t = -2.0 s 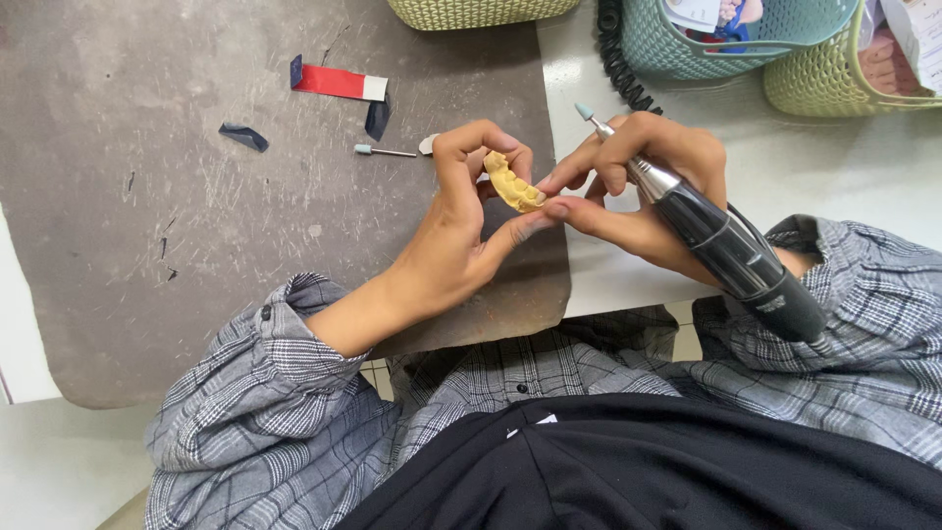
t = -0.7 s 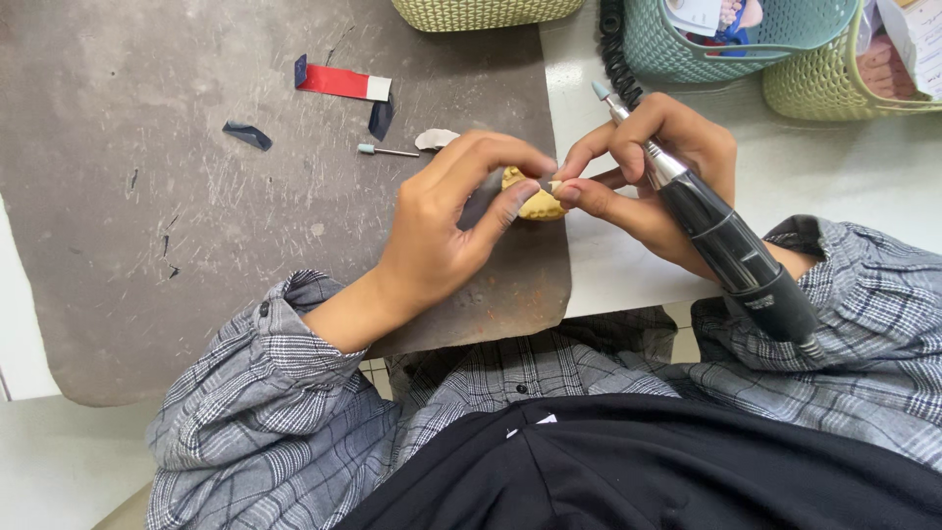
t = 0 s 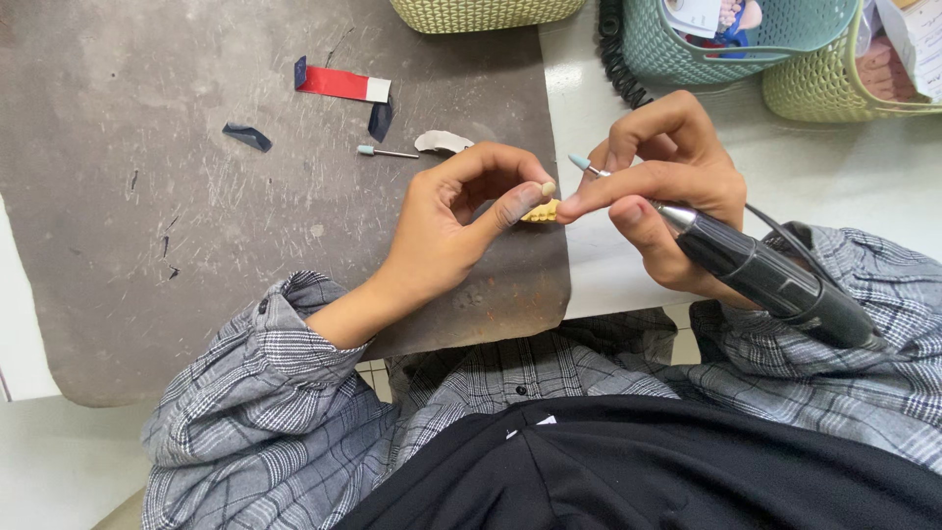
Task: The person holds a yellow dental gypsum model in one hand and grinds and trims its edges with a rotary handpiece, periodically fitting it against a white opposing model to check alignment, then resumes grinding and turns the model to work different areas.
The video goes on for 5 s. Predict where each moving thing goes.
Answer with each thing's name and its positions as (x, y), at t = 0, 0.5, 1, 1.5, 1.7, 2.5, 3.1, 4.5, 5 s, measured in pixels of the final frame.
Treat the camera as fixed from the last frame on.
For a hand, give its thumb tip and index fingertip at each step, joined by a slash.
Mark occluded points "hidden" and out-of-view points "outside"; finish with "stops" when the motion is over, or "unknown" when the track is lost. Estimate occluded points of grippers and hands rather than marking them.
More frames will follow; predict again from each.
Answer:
black rotary handpiece: (736, 258) (736, 236) (739, 231) (738, 231) (739, 226) (737, 234) (744, 226) (733, 237) (735, 227)
small ivory tooth crown: (548, 188) (547, 191) (545, 185) (548, 185) (550, 189) (548, 185) (550, 193) (558, 211) (549, 207)
left hand: (530, 194)/(539, 181) (534, 196)/(542, 185) (534, 192)/(542, 182) (535, 193)/(543, 183) (537, 196)/(546, 185) (533, 194)/(547, 182) (536, 197)/(558, 196) (541, 209)/(577, 205) (537, 209)/(543, 201)
right hand: (608, 205)/(585, 194) (598, 192)/(628, 168) (596, 191)/(624, 168) (596, 191)/(624, 169) (598, 193)/(626, 179) (599, 193)/(628, 172) (608, 196)/(643, 169) (596, 225)/(630, 198) (619, 192)/(646, 156)

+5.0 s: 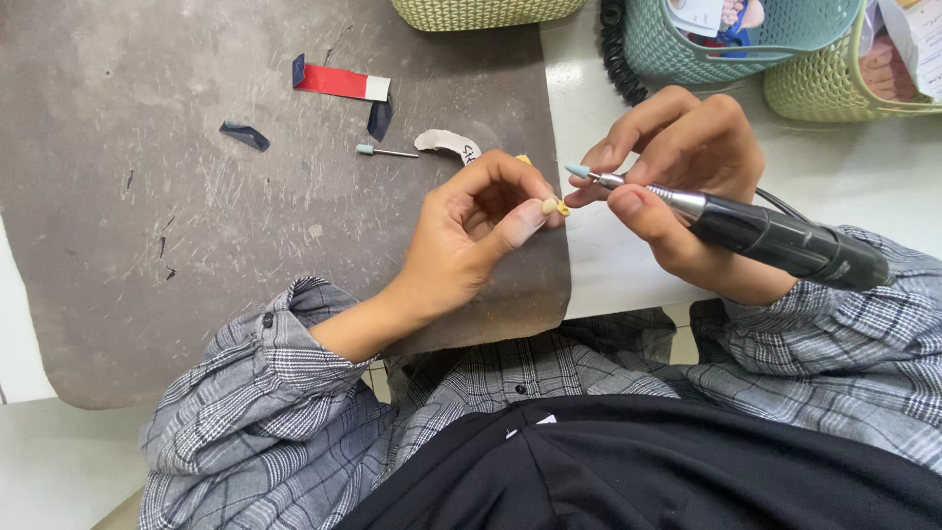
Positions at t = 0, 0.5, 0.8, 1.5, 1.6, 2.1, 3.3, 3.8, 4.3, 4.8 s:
black rotary handpiece: (736, 227) (717, 267) (715, 267) (723, 254) (722, 252) (717, 259) (720, 251) (718, 251) (725, 231) (740, 212)
left hand: (537, 208)/(543, 200) (537, 207)/(545, 197) (538, 203)/(548, 197) (535, 203)/(539, 196) (535, 202)/(539, 197) (536, 205)/(539, 198) (530, 196)/(548, 196) (530, 196)/(551, 196) (530, 193)/(555, 206) (536, 209)/(556, 226)
right hand: (619, 191)/(647, 155) (583, 231)/(619, 202) (579, 228)/(616, 201) (586, 226)/(619, 198) (588, 228)/(621, 200) (582, 231)/(613, 206) (576, 225)/(607, 201) (573, 226)/(603, 202) (590, 222)/(619, 199) (602, 211)/(632, 190)

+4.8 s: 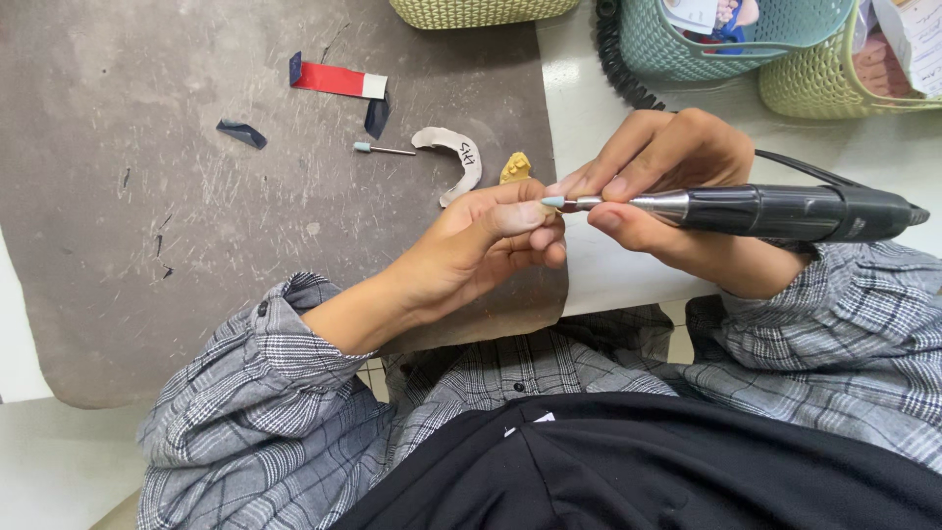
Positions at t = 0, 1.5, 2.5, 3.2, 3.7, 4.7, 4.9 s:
black rotary handpiece: (736, 209) (741, 264) (682, 283) (658, 303) (658, 304) (667, 302) (667, 303)
left hand: (533, 207)/(553, 224) (534, 217)/(553, 215) (529, 200)/(544, 200) stops
right hand: (599, 208)/(629, 188) (608, 239)/(642, 208) (581, 235)/(614, 217) (554, 247)/(589, 233) (554, 250)/(586, 235) (567, 258)/(599, 238) (563, 258)/(594, 237)

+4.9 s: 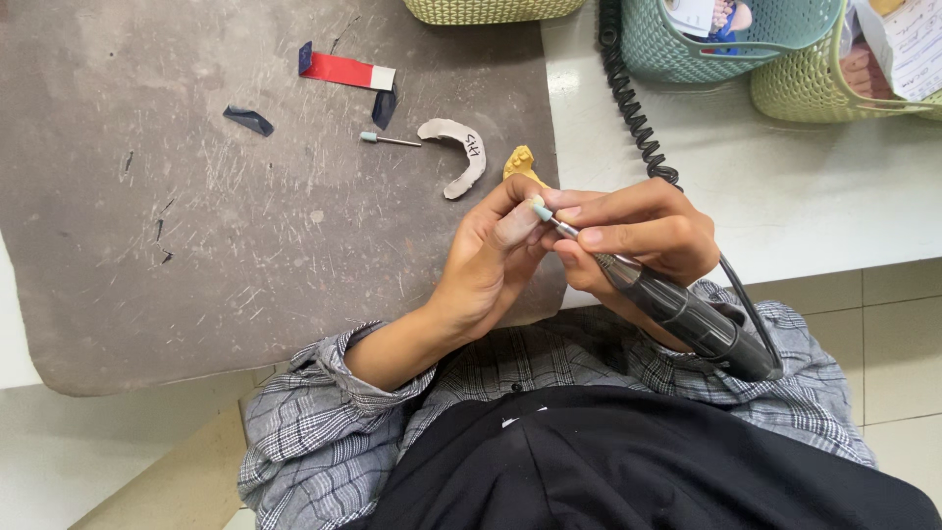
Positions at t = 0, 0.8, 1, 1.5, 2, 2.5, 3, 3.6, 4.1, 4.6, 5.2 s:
black rotary handpiece: (662, 299) (671, 291) (666, 297) (665, 298) (656, 302) (683, 280) (691, 275) (693, 273) stops
small ivory tooth crown: (536, 202) (538, 208) (536, 209) (537, 205) (535, 204) (542, 222) stops
left hand: (525, 207)/(544, 206) (531, 211)/(544, 214) (529, 210)/(544, 212) (527, 211)/(545, 209) (524, 210)/(534, 208) (536, 232)/(524, 215) (530, 234)/(517, 217) (527, 229)/(515, 212) (530, 228)/(517, 212) (530, 230)/(518, 213) (531, 231)/(525, 216)
right hand: (560, 255)/(592, 234) (574, 247)/(612, 227) (568, 251)/(604, 231) (562, 252)/(597, 232) (552, 262)/(579, 239) (595, 249)/(625, 231) (589, 245)/(617, 226) (579, 242)/(605, 226) (587, 239)/(614, 218) (583, 237)/(607, 225) (585, 236)/(615, 219)

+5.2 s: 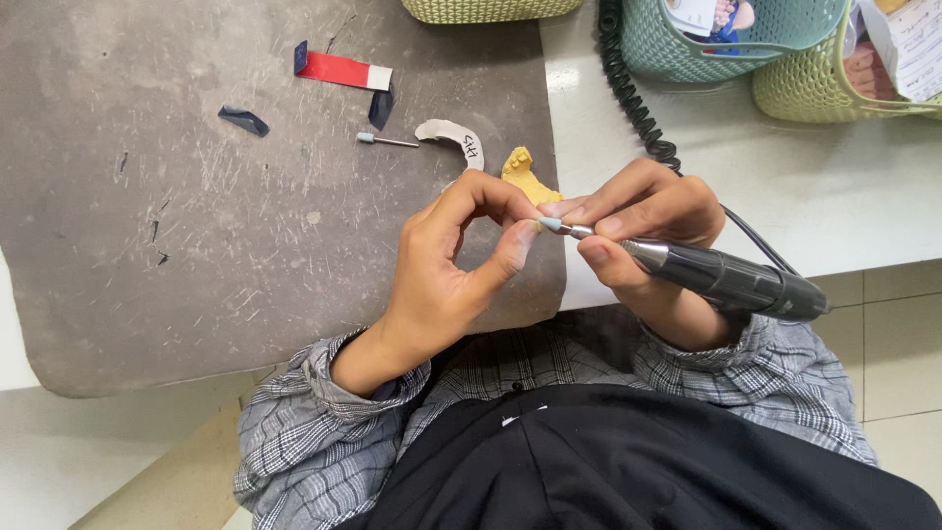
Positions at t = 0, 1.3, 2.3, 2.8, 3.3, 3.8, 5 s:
black rotary handpiece: (692, 268) (706, 236) (701, 158) (704, 129) (697, 145) (670, 145) (673, 156)
yellow dental gypsum model: (525, 181) (525, 181) (525, 181) (525, 181) (537, 189) (526, 160) (525, 137)
small ivory tooth crown: (537, 224) (538, 215) (536, 189) (543, 121) (550, 150) hidden (516, 130)
left hand: (530, 231)/(523, 216) (525, 225)/(527, 213) (515, 197)/(505, 181) (526, 132)/(523, 110) (520, 210)/(524, 165) (516, 181)/(506, 143) (524, 164)/(495, 117)
right hand: (585, 237)/(614, 219) (631, 218)/(633, 199) (545, 182)/(595, 136) (551, 121)/(604, 94) (544, 156)/(601, 114) (539, 138)/(587, 118) (547, 141)/(598, 103)

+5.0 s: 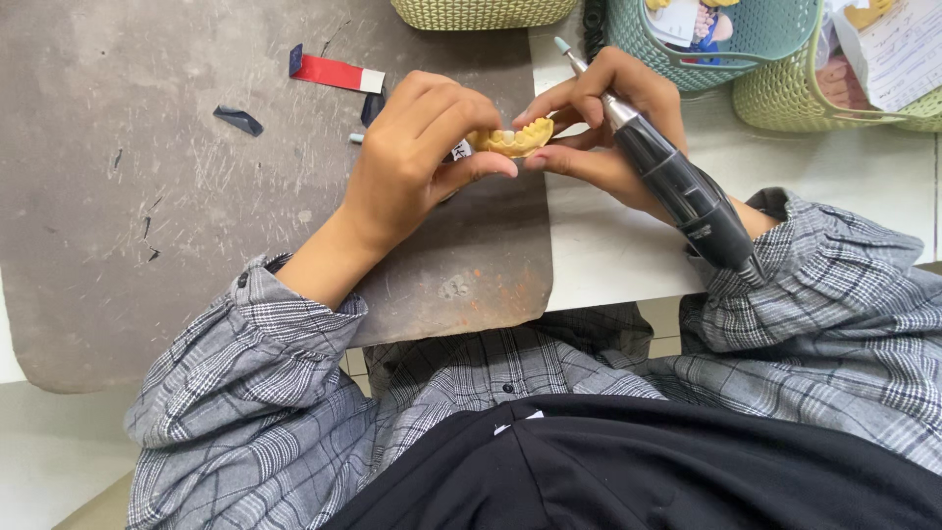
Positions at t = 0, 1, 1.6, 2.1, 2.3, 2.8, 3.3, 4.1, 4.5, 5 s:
black rotary handpiece: (659, 163) (694, 165) (693, 168) (686, 171) (694, 158) (692, 151) (686, 174) (668, 192) (636, 220) (671, 197)
yellow dental gypsum model: (515, 141) (544, 177) (551, 188) (544, 195) (550, 190) (532, 177) (509, 145) (531, 163) (521, 159) (531, 157)
small ivory tooth crown: (508, 135) (539, 175) (543, 204) (533, 221) (539, 206) (528, 177) (517, 148) hidden hidden (528, 170)
left hand: (515, 169)/(487, 122) (531, 225)/(515, 166) (538, 244)/(518, 207) (542, 249)/(508, 224) (535, 228)/(509, 184) (519, 206)/(500, 143) (497, 163)/(495, 87) (515, 162)/(539, 114) (505, 138)/(529, 110) (533, 197)/(540, 127)
right hand: (538, 147)/(588, 111) (578, 168)/(608, 134) (582, 185)/(611, 156) (573, 191)/(602, 163) (581, 185)/(608, 146) (571, 187)/(609, 132) (553, 183)/(599, 141) (549, 154)/(592, 144) (545, 170)/(585, 170) (559, 160)/(611, 140)

